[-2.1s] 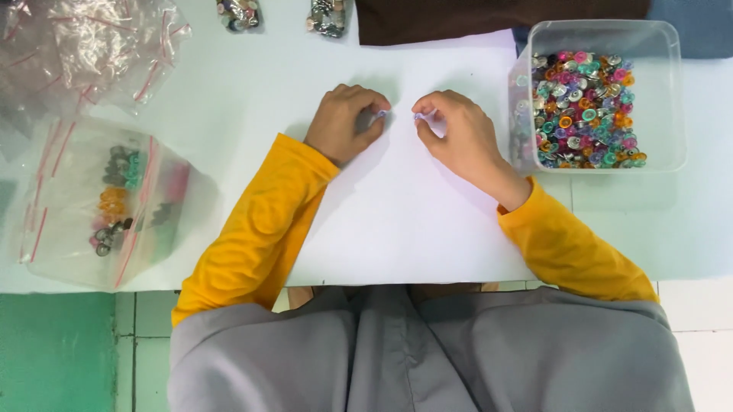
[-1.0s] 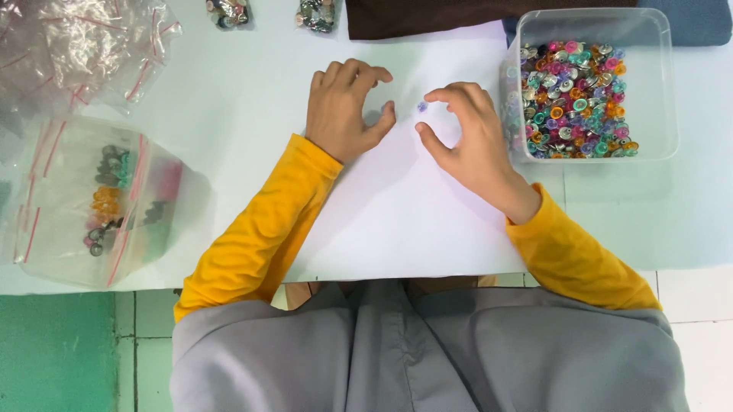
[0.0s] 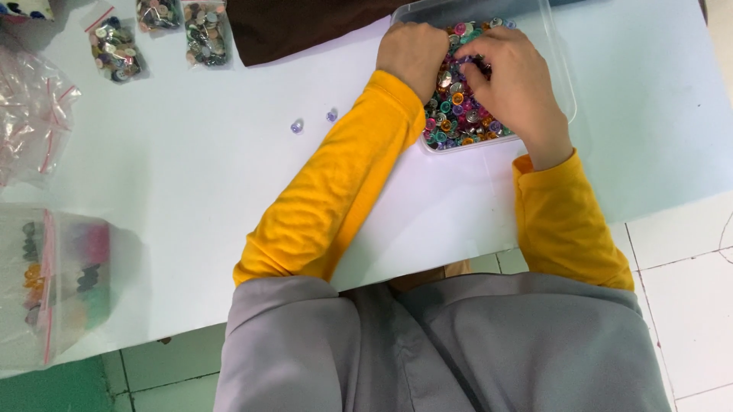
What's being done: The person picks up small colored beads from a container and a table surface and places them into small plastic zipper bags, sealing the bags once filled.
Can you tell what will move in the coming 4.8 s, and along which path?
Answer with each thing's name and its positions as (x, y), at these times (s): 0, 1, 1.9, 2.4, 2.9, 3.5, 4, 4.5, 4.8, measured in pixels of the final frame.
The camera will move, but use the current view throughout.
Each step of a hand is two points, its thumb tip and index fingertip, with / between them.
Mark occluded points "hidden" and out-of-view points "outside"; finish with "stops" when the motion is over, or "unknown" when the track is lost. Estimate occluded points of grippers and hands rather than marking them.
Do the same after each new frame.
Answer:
purple button bead: hidden (280, 100) (218, 132) (218, 138) stops
purple button bead: (465, 61) (329, 132) (260, 134) stops
left hand: (421, 64)/(433, 59) (277, 102)/(285, 100) (217, 146)/(220, 131) (216, 147)/(220, 136) (220, 149)/(219, 134) (364, 98)/(364, 71) (450, 89)/(457, 52) (442, 80)/(460, 31) (462, 93)/(455, 75)
right hand: (466, 64)/(460, 53) (323, 138)/(318, 123) (252, 139)/(251, 134) (289, 138)/(279, 113) (298, 125)/(291, 116) (396, 83)/(390, 53) (476, 88)/(473, 39) (488, 61)/(483, 50) (502, 52)/(480, 48)

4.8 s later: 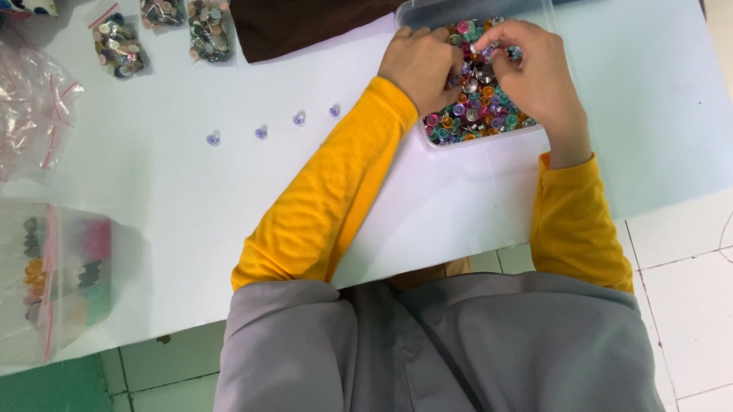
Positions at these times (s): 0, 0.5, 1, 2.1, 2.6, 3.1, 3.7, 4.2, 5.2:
purple button bead: hidden hidden (451, 51) (286, 142) (302, 129) stops
purple button bead: hidden hidden (475, 45) (339, 122) (341, 125) (346, 114) stops
left hand: (461, 92)/(454, 74) (445, 75)/(446, 67) (454, 59)/(459, 45) (307, 141)/(299, 135) (324, 126)/(299, 116) (322, 127)/(310, 129) (323, 131)/(304, 113) (414, 109)/(416, 82) (461, 92)/(467, 86)
right hand: (500, 50)/(478, 46) (466, 76)/(457, 72) (483, 43)/(473, 48) (339, 124)/(335, 120) (345, 122)/(322, 99) (341, 119)/(332, 106) (337, 127)/(331, 101) (449, 109)/(435, 90) (472, 93)/(476, 81)

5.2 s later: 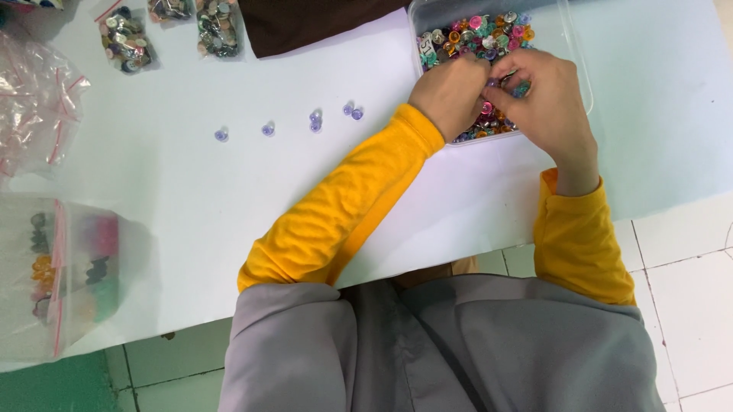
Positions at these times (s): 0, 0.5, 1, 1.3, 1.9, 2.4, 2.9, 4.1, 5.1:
purple button bead: hidden (325, 83) (218, 150) (224, 149) (231, 147) stops
purple button bead: (491, 85) (408, 95) (286, 137) (280, 138) (284, 132) stops
left hand: (475, 89)/(481, 83) (329, 88)/(325, 78) (224, 151)/(216, 127) (230, 151)/(220, 126) (242, 148)/(234, 137) (239, 148)/(223, 130) (297, 121)/(285, 104) (469, 43)/(465, 47) (449, 91)/(462, 75)
right hand: (488, 90)/(492, 78) (404, 104)/(394, 90) (286, 141)/(281, 135) (272, 143)/(267, 127) (272, 133)/(278, 130) (272, 133)/(281, 124) (423, 75)/(425, 60) (500, 56)/(492, 35) (504, 66)/(490, 59)

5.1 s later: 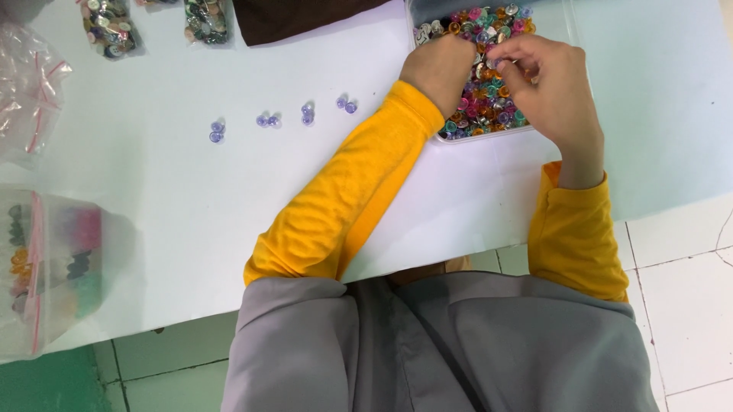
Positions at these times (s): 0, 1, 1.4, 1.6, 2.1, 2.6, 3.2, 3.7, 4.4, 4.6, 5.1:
purple button bead: hidden (197, 138) (148, 162) (155, 161) (162, 164) (162, 164) (162, 164) (162, 164) hidden hidden hidden
purple button bead: (494, 63) (253, 122) (163, 136) (184, 147) hidden hidden hidden hidden hidden hidden hidden
small clear zipper bag: hidden hidden hidden hidden hidden hidden hidden (72, 174) (120, 119) (127, 121) (138, 125)
left hand: (445, 86)/(459, 71) (213, 136)/(207, 131) (173, 161)/(153, 148) (184, 157)/(156, 142) (179, 163)/(156, 140) (74, 171)/(45, 132) (63, 153)/(59, 149) (70, 161)/(72, 161) (166, 119)/(96, 92) (169, 114)/(101, 88) (183, 116)/(107, 91)
right hand: (502, 62)/(487, 55) (251, 125)/(247, 119) (168, 138)/(159, 136) (187, 140)/(186, 144) (180, 144)/(171, 138) (85, 145)/(31, 126) (79, 128)/(81, 129) (54, 147)/(54, 154) (147, 118)/(153, 115) (147, 130)/(162, 123) (146, 102)/(147, 100)

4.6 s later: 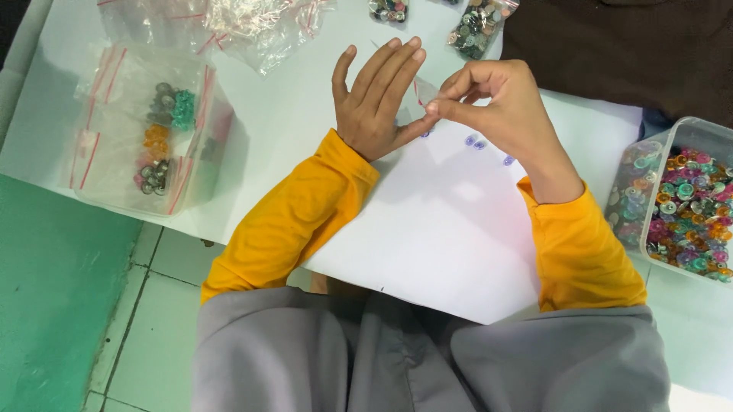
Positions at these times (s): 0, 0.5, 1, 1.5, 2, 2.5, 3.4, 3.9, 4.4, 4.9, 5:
purple button bead: (425, 125) (425, 125) (425, 125) hidden hidden hidden hidden hidden (425, 132) (460, 101) (440, 112)
small clear zipper bag: (412, 89) (415, 96) (383, 62) (359, 78) (412, 119) (408, 111) (395, 78) (378, 87) (386, 84) (424, 130) (424, 133)
left hand: (438, 100)/(419, 55) (440, 105)/(421, 60) (411, 77)/(387, 21) (330, 41)/(391, 33) (398, 104)/(442, 99) (396, 82)/(439, 87) (365, 39)/(407, 30) (348, 78)/(404, 43) (367, 63)/(412, 47) (416, 116)/(455, 109) (420, 120)/(454, 114)
right hand: (426, 106)/(444, 108) (443, 85)/(454, 87) (448, 65)/(442, 65) (408, 135)/(388, 128) (436, 83)/(444, 68) (437, 84)/(431, 72) (399, 125)/(401, 141) (437, 123)/(432, 125) (437, 127)/(427, 129) (458, 101)/(458, 92) (444, 110)/(443, 102)

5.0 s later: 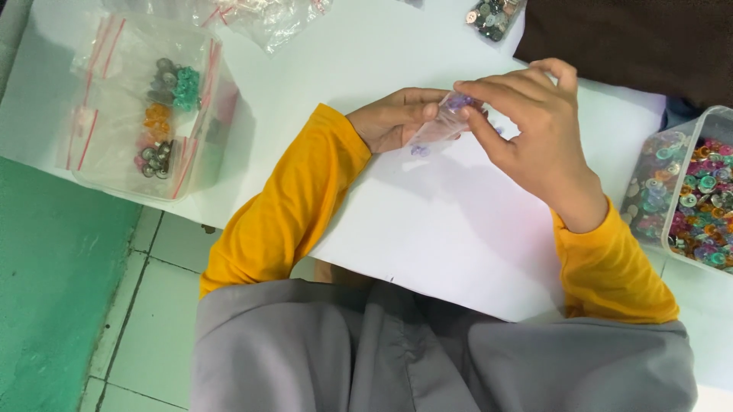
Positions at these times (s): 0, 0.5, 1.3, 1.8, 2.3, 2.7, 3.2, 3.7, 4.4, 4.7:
purple button bead: (488, 130) (488, 130) (540, 118) hidden hidden hidden hidden hidden hidden hidden
purple button bead: (525, 151) (525, 151) (525, 151) (522, 153) (568, 100) hidden hidden hidden hidden hidden
small clear zipper bag: (439, 124) (422, 89) (506, 133) (482, 80) (505, 122) (502, 106) (500, 95) (508, 136) (511, 83) (534, 72)
left hand: (436, 110)/(471, 104) (415, 49)/(454, 50) (520, 108)/(547, 122) (477, 38)/(512, 39) (504, 104)/(540, 99) (500, 74)/(538, 73) (493, 62)/(530, 61) (516, 113)/(541, 129) (495, 48)/(530, 50) (508, 101)/(507, 91)
right hand: (464, 99)/(462, 91) (496, 130)/(488, 103) (547, 120)/(542, 111) (533, 156)/(519, 147) (550, 101)/(563, 96) (583, 123)/(590, 102) (566, 146)/(556, 145) (548, 122)/(533, 117) (504, 101)/(503, 104) (523, 92)/(525, 96)

